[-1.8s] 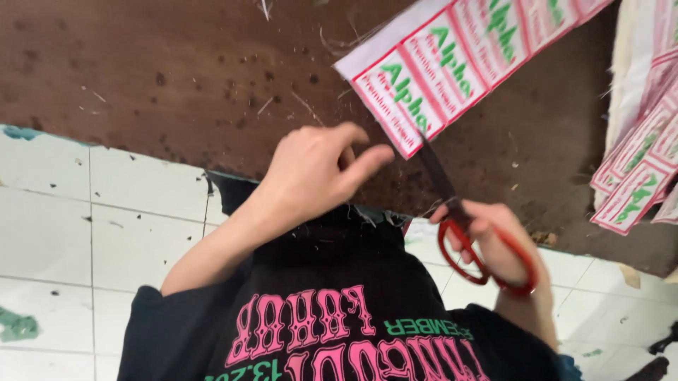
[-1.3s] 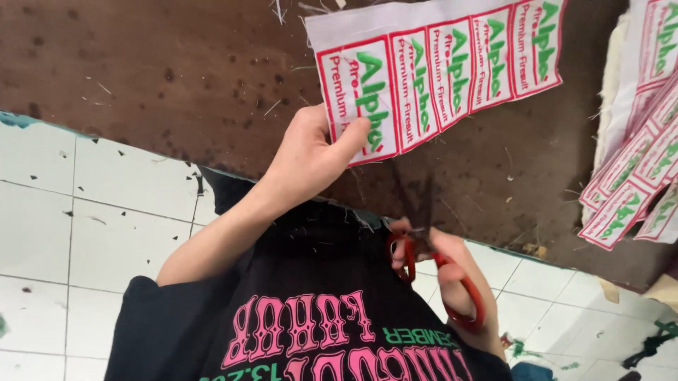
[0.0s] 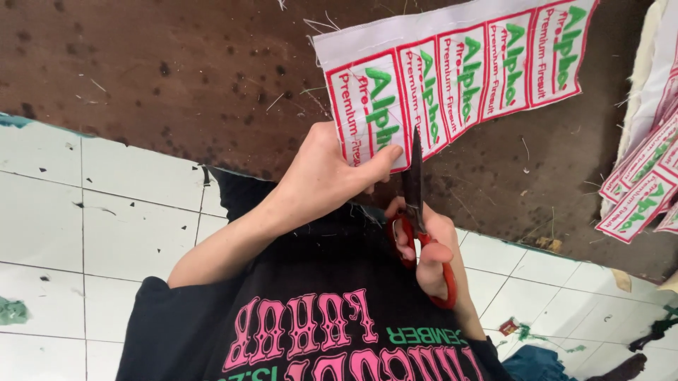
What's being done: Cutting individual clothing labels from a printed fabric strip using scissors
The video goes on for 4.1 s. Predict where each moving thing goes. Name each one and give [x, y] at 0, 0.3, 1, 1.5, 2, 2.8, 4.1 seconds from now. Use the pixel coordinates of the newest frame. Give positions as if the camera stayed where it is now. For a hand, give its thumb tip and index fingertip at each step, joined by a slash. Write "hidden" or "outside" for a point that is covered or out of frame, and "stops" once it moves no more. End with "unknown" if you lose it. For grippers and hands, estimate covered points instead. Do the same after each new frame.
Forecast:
red-handled scissors: [416, 222] [415, 220] [419, 218] [438, 224] [461, 220] [465, 225] [446, 209]
printed fabric label strip: [456, 79] [460, 77] [475, 65] [487, 66] [497, 51] [492, 53] [494, 60]
left hand: [400, 149]/[390, 166] [403, 152]/[391, 172] [410, 143]/[417, 133] [427, 138]/[432, 122] [443, 126]/[446, 111] [447, 131]/[451, 119] [445, 144]/[448, 129]
right hand: [448, 265]/[384, 216] [456, 268]/[380, 211] [455, 257]/[377, 207] [489, 271]/[390, 198] [513, 281]/[405, 199] [516, 292]/[406, 206] [484, 260]/[402, 200]

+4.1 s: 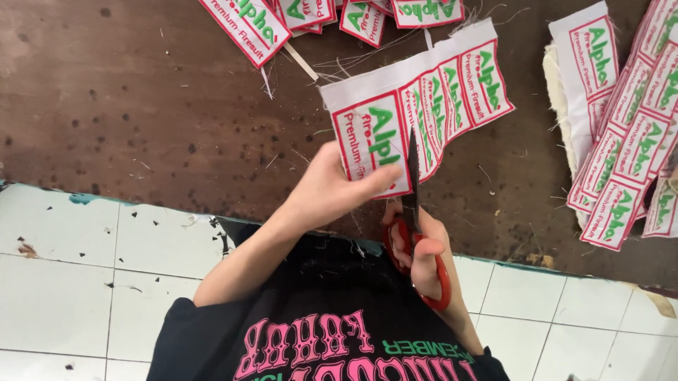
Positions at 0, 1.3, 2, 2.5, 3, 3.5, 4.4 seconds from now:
red-handled scissors: [414, 224] [410, 230] [406, 238] [405, 247] [400, 238] [401, 236] [394, 224]
printed fabric label strip: [422, 108] [419, 126] [408, 135] [411, 146] [405, 138] [406, 141] [401, 137]
left hand: [396, 170]/[399, 159] [393, 161]/[397, 161] [384, 172]/[391, 170] [382, 180]/[387, 179] [378, 173]/[381, 175] [373, 180]/[380, 176] [365, 150]/[377, 139]
right hand: [444, 257]/[383, 225] [442, 268]/[377, 234] [441, 288]/[377, 247] [435, 289]/[375, 258] [437, 282]/[374, 252] [439, 272]/[377, 253] [418, 243]/[374, 242]

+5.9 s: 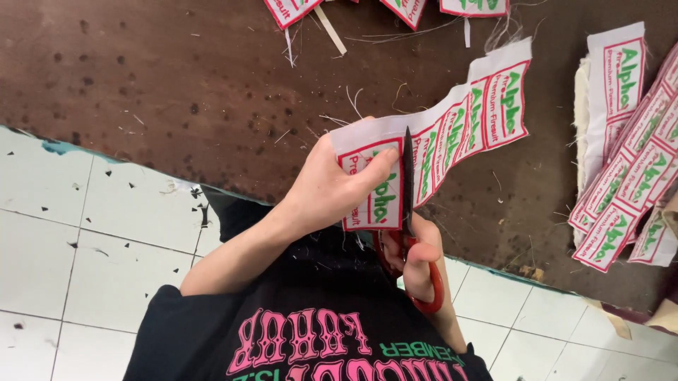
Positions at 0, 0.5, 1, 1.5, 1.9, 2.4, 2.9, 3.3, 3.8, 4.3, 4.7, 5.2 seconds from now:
red-handled scissors: [408, 226] [411, 224] [424, 228] [421, 225] [418, 220] [417, 213] [413, 211] [409, 211] [415, 214] [414, 219] [412, 217] [410, 213]
printed fabric label strip: [436, 140] [440, 137] [444, 138] [439, 134] [437, 131] [440, 123] [439, 122] [438, 118] [452, 122] stops
left hand: [394, 151]/[396, 157] [398, 151]/[393, 161] [398, 156]/[402, 161] [395, 151]/[405, 155] [390, 147]/[383, 161] [397, 146]/[404, 142] [395, 147]/[407, 137] [392, 144]/[398, 144] [399, 156]/[399, 160] [396, 147]/[388, 162] [396, 150]/[382, 167] [393, 150]/[375, 167]
right hand: [430, 254]/[375, 234] [429, 246]/[398, 250] [455, 261]/[412, 261] [461, 257]/[401, 254] [463, 254]/[393, 249] [444, 268]/[393, 243] [438, 263]/[396, 244] [436, 263]/[389, 246] [446, 259]/[387, 243] [443, 262]/[381, 224] [435, 258]/[372, 218] [429, 247]/[378, 225]

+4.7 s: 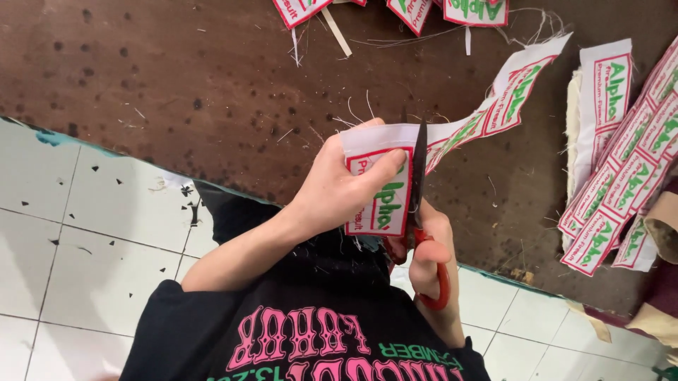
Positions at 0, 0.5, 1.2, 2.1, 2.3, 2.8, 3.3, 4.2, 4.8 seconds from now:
red-handled scissors: [417, 217] [414, 213] [411, 210] [435, 196] [443, 186] [461, 179] [414, 224] [405, 216] [406, 212]
printed fabric label strip: [458, 129] [460, 128] [496, 113] [445, 106] stops
single Alpha label: hidden hidden [380, 179] [365, 211] [360, 213] [413, 199] [345, 131] [340, 140] [342, 140]
left hand: [402, 152]/[388, 168] [399, 152]/[381, 168] [399, 156]/[389, 165] [391, 208]/[421, 184] [377, 177]/[381, 203] [420, 233]/[421, 180] [357, 134]/[369, 124] [390, 149]/[401, 136] [395, 146]/[402, 139]
right hand: [444, 257]/[375, 218] [436, 246]/[380, 226] [443, 256]/[381, 241] [404, 209]/[398, 179] [408, 198]/[415, 174] [415, 185]/[425, 161] [455, 259]/[379, 207] [421, 260]/[366, 213] [429, 250]/[369, 217]

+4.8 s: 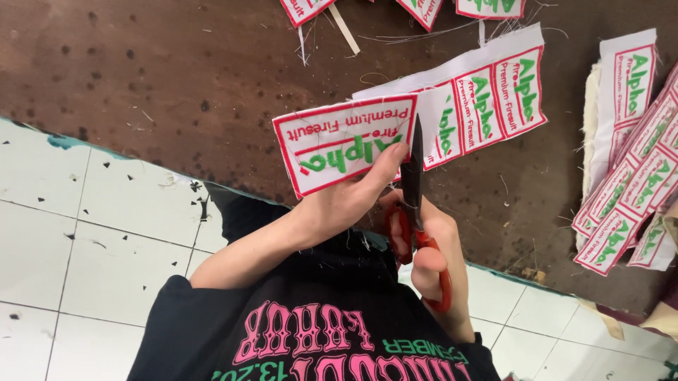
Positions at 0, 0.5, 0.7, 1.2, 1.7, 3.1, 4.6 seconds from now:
red-handled scissors: [415, 217] [416, 218] [415, 214] [427, 219] [439, 218] [439, 205] [446, 228]
single Alpha label: [350, 143] [351, 148] [346, 148] [363, 153] [376, 167] [384, 144] [365, 115]
left hand: [404, 149]/[411, 141] [420, 160]/[411, 133] [421, 161]/[414, 139] [423, 155]/[410, 174] [433, 172]/[424, 178] [428, 169]/[436, 149] [400, 134]/[411, 142]
right hand: [440, 261]/[377, 220] [450, 285]/[375, 222] [450, 275]/[385, 237] [459, 278]/[379, 213] [469, 277]/[388, 204] [472, 273]/[394, 208] [484, 287]/[400, 194]

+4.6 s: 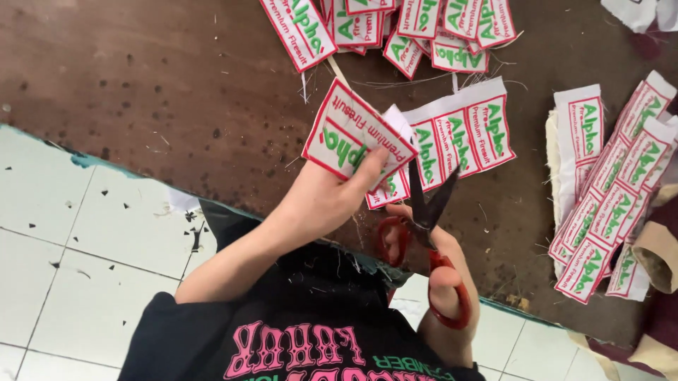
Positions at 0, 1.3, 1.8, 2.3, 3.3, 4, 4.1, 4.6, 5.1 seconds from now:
red-handled scissors: [426, 235] [430, 232] [423, 226] stops
single Alpha label: [356, 138] [390, 136] [387, 141] [385, 138] [396, 166] [400, 183] [401, 187] [395, 189] [397, 199]
left hand: [385, 153]/[395, 161] [417, 175]/[405, 181] [414, 184]/[408, 185] [409, 156]/[413, 155] [414, 179]/[392, 189] [419, 178]/[403, 187] [418, 181]/[404, 189] [417, 171]/[403, 179] [416, 175]/[399, 185]
right hand: [457, 280]/[387, 210] [458, 271]/[396, 238] [446, 266]/[390, 228] [441, 262]/[389, 229] [443, 260]/[406, 248] [439, 262]/[399, 248] [442, 267]/[396, 244] [435, 262]/[394, 242] [437, 259]/[394, 248]

